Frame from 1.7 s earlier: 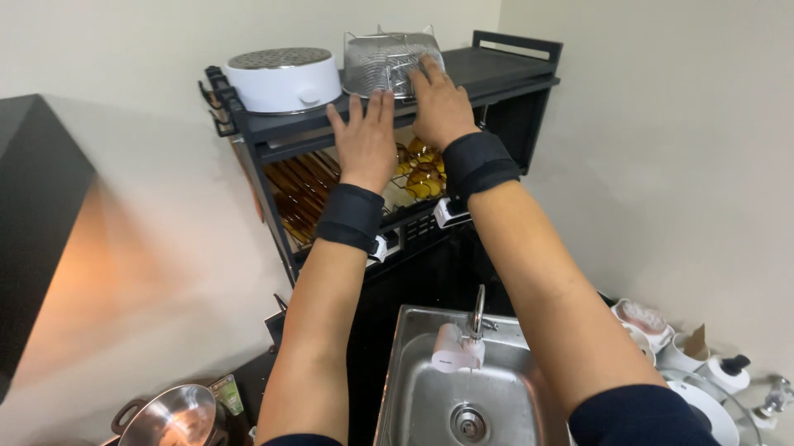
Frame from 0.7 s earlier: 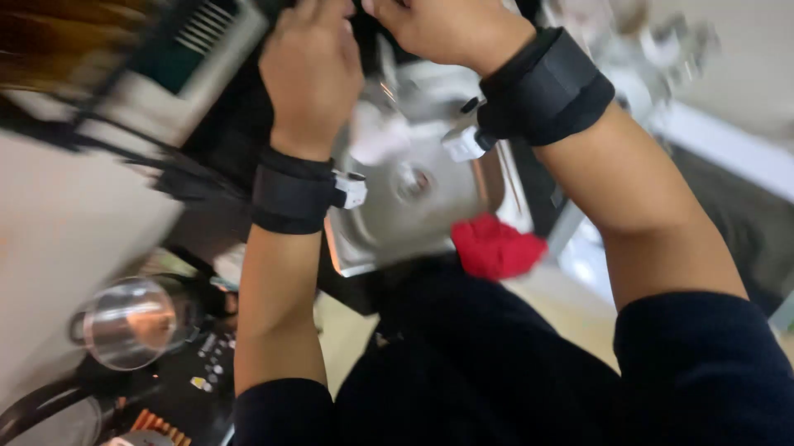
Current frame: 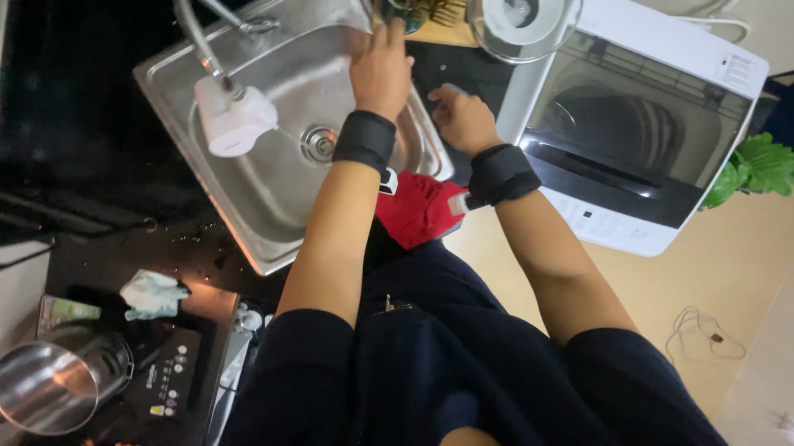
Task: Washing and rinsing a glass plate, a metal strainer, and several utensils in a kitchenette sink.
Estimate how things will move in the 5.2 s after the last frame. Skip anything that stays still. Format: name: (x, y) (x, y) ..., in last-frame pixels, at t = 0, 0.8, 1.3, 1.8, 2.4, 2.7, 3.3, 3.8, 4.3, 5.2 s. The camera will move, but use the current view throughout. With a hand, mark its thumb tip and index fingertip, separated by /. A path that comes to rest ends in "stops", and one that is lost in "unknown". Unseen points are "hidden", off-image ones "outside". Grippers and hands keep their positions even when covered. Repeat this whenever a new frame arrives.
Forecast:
gold fork: hidden hidden hidden (320, 193) (295, 189) (292, 186) (311, 158) (286, 214) (306, 159) (308, 194)
left hand: (410, 61)/(400, 30) (406, 43)/(401, 44) (328, 103)/(322, 87) (296, 160)/(297, 156) (287, 189)/(282, 184) (293, 194)/(291, 190) (293, 197)/(295, 191) (279, 243)/(282, 239) (293, 185)/(295, 183) (315, 219)/(318, 216)
right hand: (441, 110)/(431, 99) (442, 134)/(436, 129) (391, 103)/(392, 90) (327, 162)/(321, 153) (284, 180)/(284, 177) (291, 169)/(289, 165) (328, 131)/(322, 126) (288, 179)/(285, 174) (316, 121)/(313, 126) (301, 165)/(295, 160)

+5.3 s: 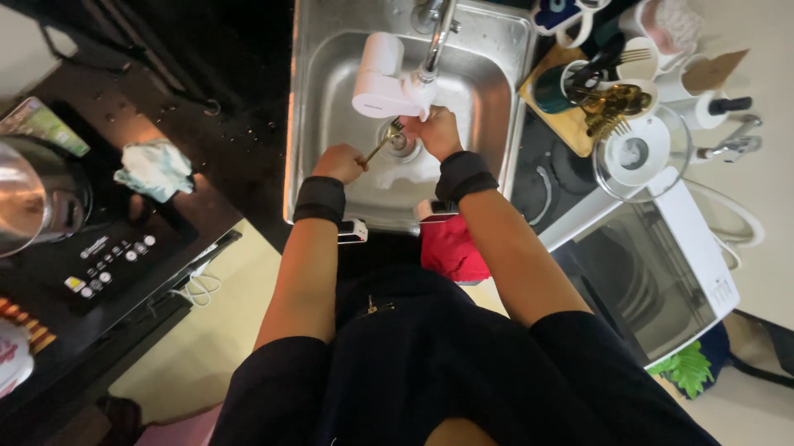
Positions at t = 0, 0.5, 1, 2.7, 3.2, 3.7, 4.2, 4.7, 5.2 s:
gold fork: (381, 144) (406, 126) (459, 101) hidden hidden hidden hidden hidden hidden
gold fork: hidden hidden hidden hidden hidden hidden hidden (631, 108) (675, 139)
left hand: (360, 167)/(364, 166) (388, 143)/(384, 139) (420, 117)/(426, 108) (406, 120)/(405, 116) (405, 124)/(404, 120) (419, 134)/(420, 128) (491, 144)/(494, 141) (527, 151)/(548, 134) (546, 137)/(559, 126)
right hand: (404, 121)/(405, 115) (441, 105)/(433, 103) (493, 87)/(491, 80) unknown

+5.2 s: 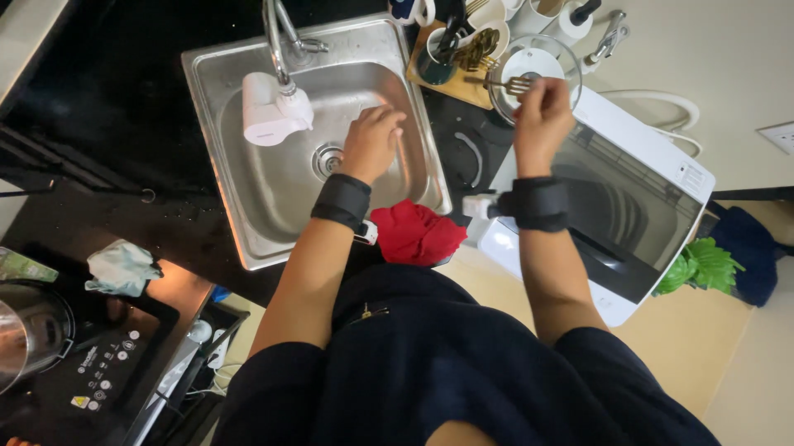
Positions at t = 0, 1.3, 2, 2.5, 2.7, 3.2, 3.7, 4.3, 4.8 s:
gold fork: (499, 84) (279, 166) (312, 121) (281, 167) (271, 181) (282, 178) (279, 178) (325, 125) (309, 142)
left hand: (398, 132)/(401, 119) (259, 184)/(262, 178) (295, 144)/(300, 137) (256, 195)/(265, 186) (258, 207)/(260, 201) (271, 212)/(272, 206) (276, 203)/(277, 204) (302, 154)/(300, 143) (292, 169)/(292, 165)
right hand: (535, 81)/(529, 88) (292, 146)/(288, 136) (319, 108)/(322, 114) (321, 142)/(311, 129) (291, 145)/(287, 127) (297, 142)/(296, 143) (293, 142)/(289, 141) (341, 94)/(342, 97) (323, 113)/(324, 109)

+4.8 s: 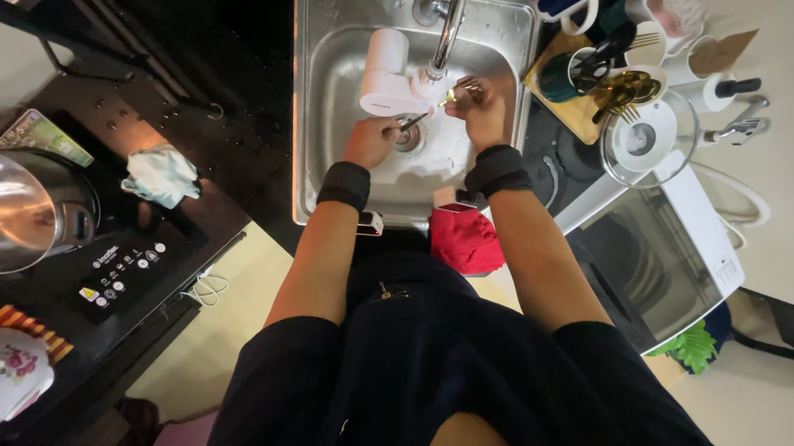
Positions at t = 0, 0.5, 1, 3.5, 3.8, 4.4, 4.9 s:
gold fork: hidden hidden hidden hidden hidden (656, 98) (737, 131)
left hand: (397, 131)/(398, 126) (401, 124)/(400, 118) (398, 121)/(394, 115) (426, 129)/(424, 122) (457, 160)/(463, 147) (484, 156)/(488, 150) (446, 124)/(436, 125)
right hand: (458, 89)/(459, 84) (436, 93)/(437, 86) (435, 97)/(434, 88) unknown

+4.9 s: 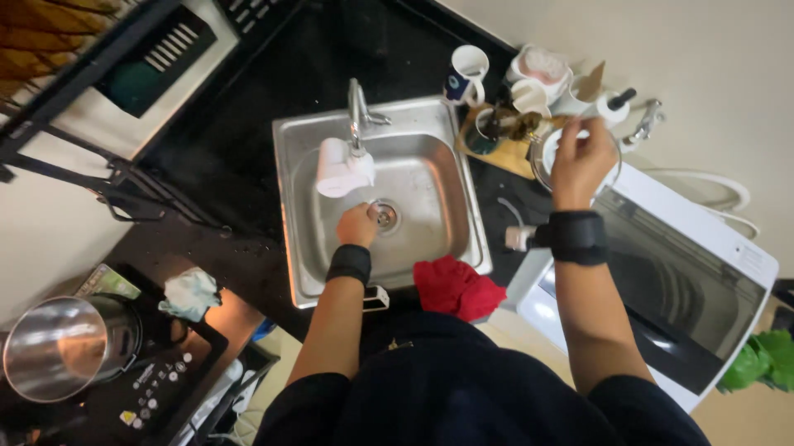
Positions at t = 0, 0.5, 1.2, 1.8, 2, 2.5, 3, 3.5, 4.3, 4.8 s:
gold fork: (555, 123) (367, 188) (352, 185) (347, 189) (349, 192) (383, 172) (353, 202) (343, 206) (382, 165) (343, 217)
left hand: (373, 207)/(368, 211) (350, 214)/(351, 202) (350, 185)/(350, 180) (344, 187)/(342, 176) (347, 192)/(348, 182) (367, 191)/(364, 187) (342, 219)/(345, 218) (339, 223)/(342, 221) (368, 193)/(369, 184) (345, 214)/(347, 216)
right hand: (563, 123)/(562, 129) (370, 177)/(373, 176) (351, 183)/(354, 179) (346, 181)/(349, 178) (351, 183)/(357, 183) (398, 149)/(398, 149) (363, 182)/(363, 178) (354, 188)/(350, 182) (380, 160)/(386, 144) (350, 181)/(349, 181)

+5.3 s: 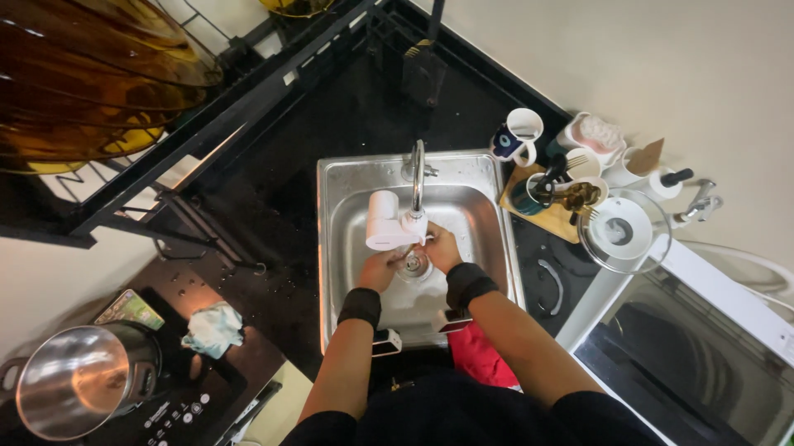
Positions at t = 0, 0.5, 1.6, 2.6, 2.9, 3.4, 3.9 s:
gold fork: (416, 244) (438, 234) (443, 222) (430, 5) (417, 21) hidden hidden
left hand: (403, 264)/(401, 257) (415, 254)/(420, 239) (420, 245)/(421, 240) (396, 255)/(397, 253) (396, 258)/(397, 256) (414, 267)/(414, 262) (442, 273)/(443, 267)
right hand: (418, 239)/(414, 227) (448, 224)/(448, 219) (458, 210)/(458, 209) outside/(439, 0) (421, 14)/(428, 17) (454, 139)/(449, 131) (546, 206)/(560, 202)

